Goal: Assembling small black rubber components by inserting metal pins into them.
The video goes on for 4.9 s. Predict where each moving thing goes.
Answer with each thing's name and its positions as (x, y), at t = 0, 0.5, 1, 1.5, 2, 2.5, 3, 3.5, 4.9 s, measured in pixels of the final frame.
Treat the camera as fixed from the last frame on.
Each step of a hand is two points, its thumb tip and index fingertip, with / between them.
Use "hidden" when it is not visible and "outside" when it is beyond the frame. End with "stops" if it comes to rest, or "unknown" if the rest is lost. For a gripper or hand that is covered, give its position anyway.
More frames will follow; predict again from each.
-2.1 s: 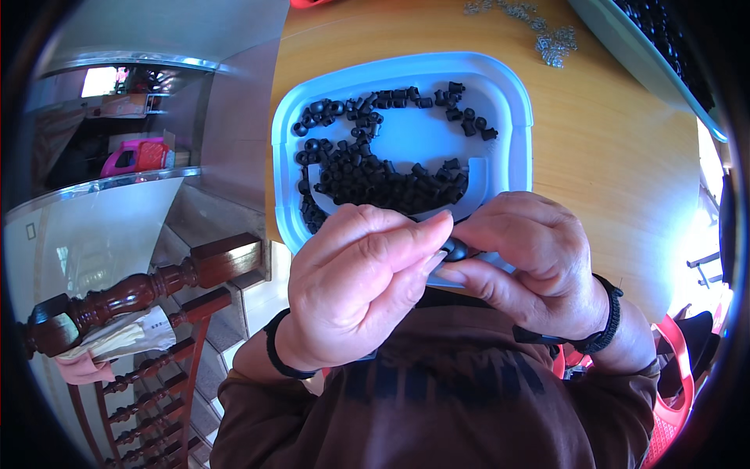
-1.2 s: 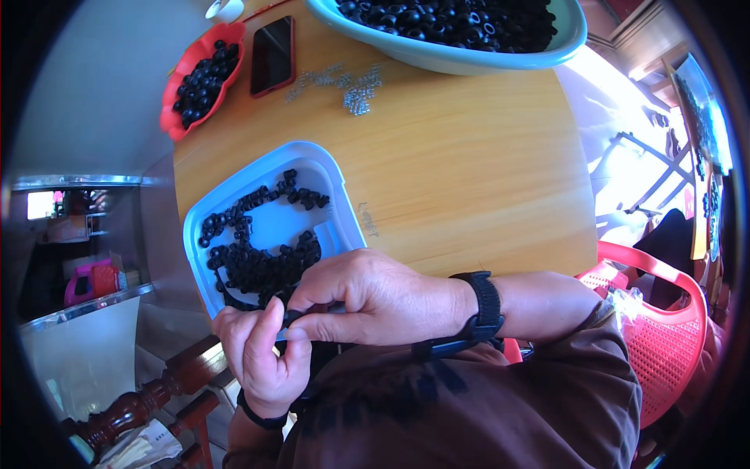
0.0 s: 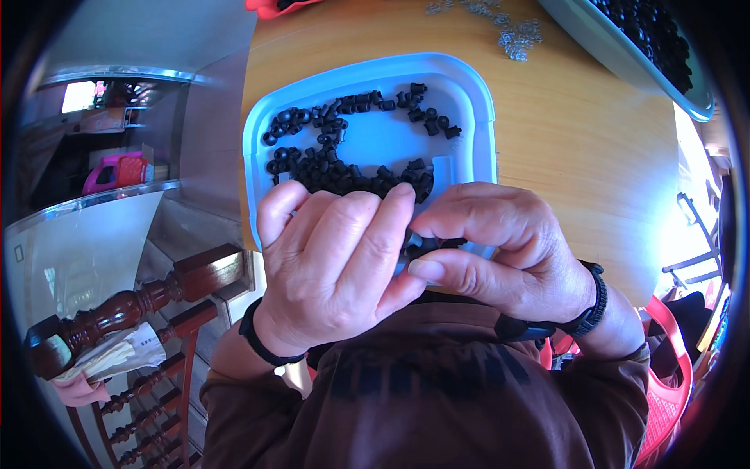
round black rubber shell: (420, 244) (418, 253) (423, 251) (423, 268) (432, 258) (432, 260) (426, 266) (431, 265) hidden
left hand: (426, 257)/(391, 194) (417, 261)/(371, 227) (419, 253)/(362, 250) (429, 269)/(366, 268) (441, 275)/(364, 268) (456, 271)/(370, 251) (451, 269)/(364, 245) (444, 267)/(369, 255) outside
right hand: (429, 282)/(416, 237) (422, 277)/(427, 272) (422, 274)/(433, 275) (427, 285)/(422, 290) (440, 278)/(418, 289) (451, 246)/(422, 275) (444, 246)/(409, 274) (448, 239)/(428, 287) (415, 329)/(408, 314)

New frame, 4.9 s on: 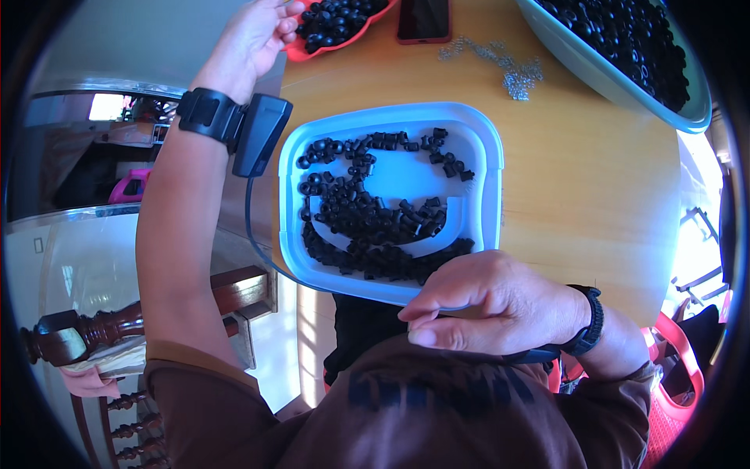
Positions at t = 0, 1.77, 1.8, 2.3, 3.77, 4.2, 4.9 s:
round black rubber shell: hidden hidden hidden (321, 149) (450, 255) (451, 246) hidden
left hand: outside (306, 183)/(318, 180) (305, 181)/(317, 177) (324, 149)/(319, 137) (398, 258)/(419, 214) (391, 246)/(414, 209) (444, 273)/(461, 232)
right hand: (426, 336)/(421, 325) (434, 320)/(431, 303) (435, 320)/(432, 303) (436, 324)/(434, 303) (470, 247)/(441, 243) (473, 236)/(441, 235) (478, 231)/(436, 238)

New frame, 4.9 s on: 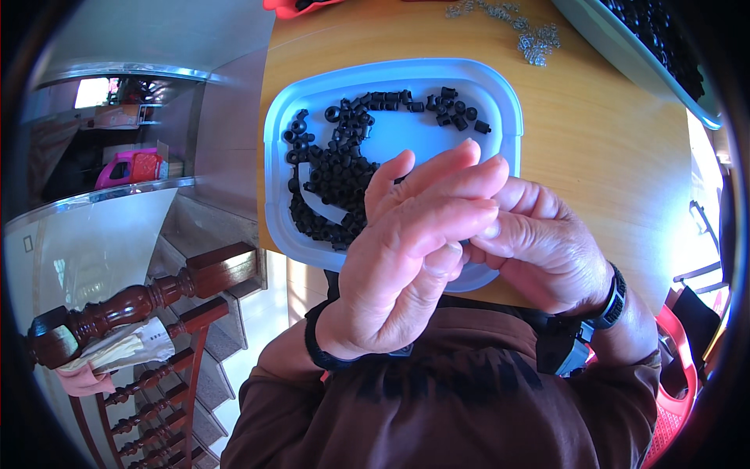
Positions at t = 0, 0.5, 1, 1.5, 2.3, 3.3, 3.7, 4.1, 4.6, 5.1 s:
round black rubber shell: hidden hidden hidden hidden (467, 297) (466, 239) (458, 234) (464, 225) (465, 221) (469, 226)
small metal spring: hidden hidden hidden hidden (461, 302) (463, 236) (453, 228) hidden hidden hidden
small black cylindrical plunger: hidden hidden hidden hidden hidden hidden (432, 219) (448, 219) (454, 216) (457, 218)
left hand: (456, 260)/(476, 207) (466, 260)/(489, 219) (452, 255)/(481, 217) (455, 269)/(473, 209) (358, 187)/(373, 164) (414, 206)/(437, 181) (420, 230)/(429, 188) (431, 227)/(441, 184) (425, 232)/(443, 178) (463, 249)/(454, 190)
right hand: (499, 208)/(445, 215) (499, 214)/(447, 216) (493, 211)/(442, 221) (493, 236)/(443, 222) (481, 311)/(448, 277) (500, 238)/(457, 210) (483, 240)/(452, 211) (485, 240)/(465, 200) (477, 258)/(475, 211) (489, 255)/(481, 203)

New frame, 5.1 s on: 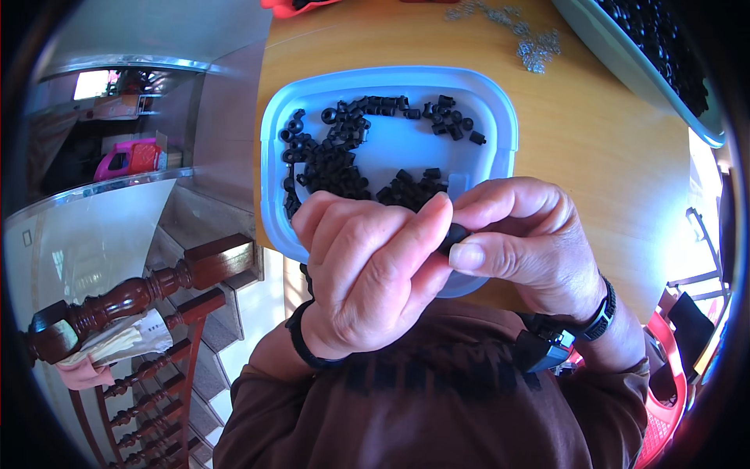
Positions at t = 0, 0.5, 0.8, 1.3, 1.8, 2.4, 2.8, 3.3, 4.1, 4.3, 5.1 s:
round black rubber shell: (455, 238) (455, 239) (449, 241) (448, 233) (448, 242) (439, 245) (438, 261) hidden hidden hidden hidden
left hand: (449, 257)/(440, 203) (454, 266)/(432, 197) (452, 252)/(414, 198) (426, 244)/(408, 213) (436, 252)/(402, 225) (424, 257)/(386, 233) (427, 256)/(386, 241) (418, 157)/(372, 146) (279, 112)/(292, 96) (249, 200)/(259, 189) (255, 201)/(262, 190)
right hand: (472, 267)/(466, 217) (471, 266)/(453, 213) (468, 266)/(451, 218) (453, 264)/(439, 252) (457, 269)/(438, 250) (451, 268)/(430, 270) (457, 252)/(435, 277) (484, 215)/(447, 252) (471, 238)/(441, 251) (531, 194)/(497, 212) (422, 332)/(423, 322)

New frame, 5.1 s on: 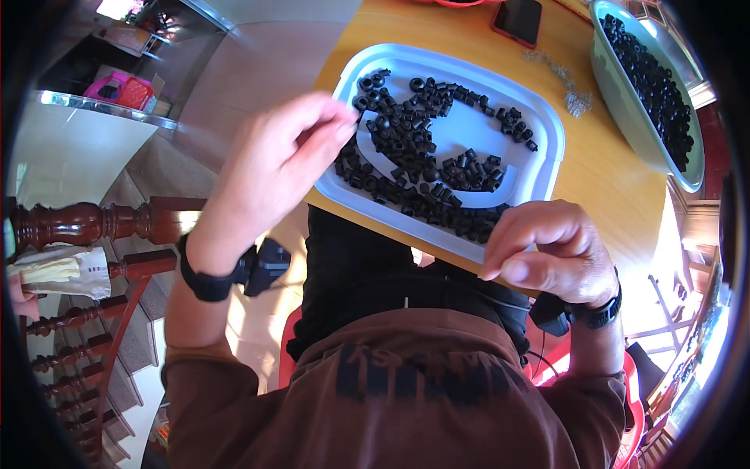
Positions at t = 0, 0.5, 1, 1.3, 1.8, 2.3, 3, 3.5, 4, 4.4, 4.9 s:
round black rubber shell: (417, 84) (417, 82) (479, 142) (527, 189) (501, 271) (478, 339) (476, 336) (472, 338) (474, 348) (482, 351) (485, 343)
left hand: (338, 120)/(341, 115) (410, 85)/(414, 72) (457, 149)/(481, 120) (492, 197)/(543, 156) (463, 207)/(479, 186) (458, 182)/(468, 166) (450, 150)/(456, 137) (470, 222)/(487, 203) (459, 186)/(486, 165) (443, 251)/(474, 230) (392, 172)/(410, 151)
right hand: (511, 271)/(503, 267) (521, 316)/(506, 297) (539, 233)/(521, 207) (548, 208)/(530, 165) (510, 281)/(505, 262) (489, 347)/(487, 324) (487, 343)/(490, 322) (485, 346)/(487, 324) (488, 355)/(487, 329) (493, 355)/(490, 334) (498, 349)/(490, 329)

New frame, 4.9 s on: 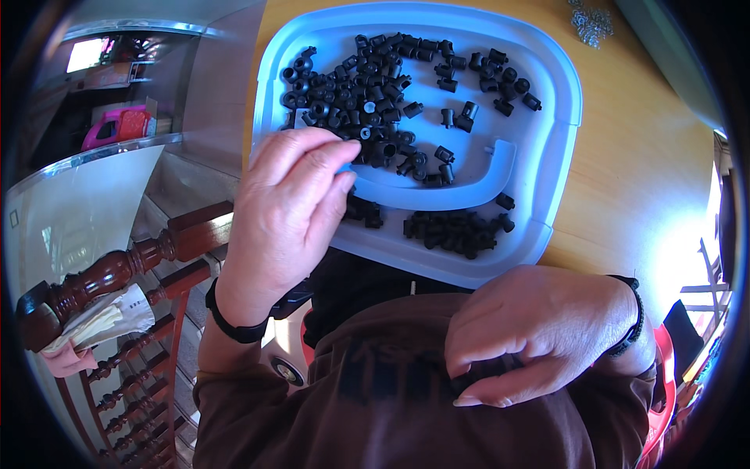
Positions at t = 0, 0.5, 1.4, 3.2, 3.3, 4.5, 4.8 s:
left hand: (342, 181)/(356, 150) (368, 186)/(389, 154) (411, 161)/(452, 137) unknown
right hand: (472, 396)/(467, 372) (471, 395)/(467, 372) (470, 396)/(479, 365) (467, 393)/(453, 363) (467, 392)/(453, 363) (469, 379)/(455, 357) (460, 389)/(458, 356)

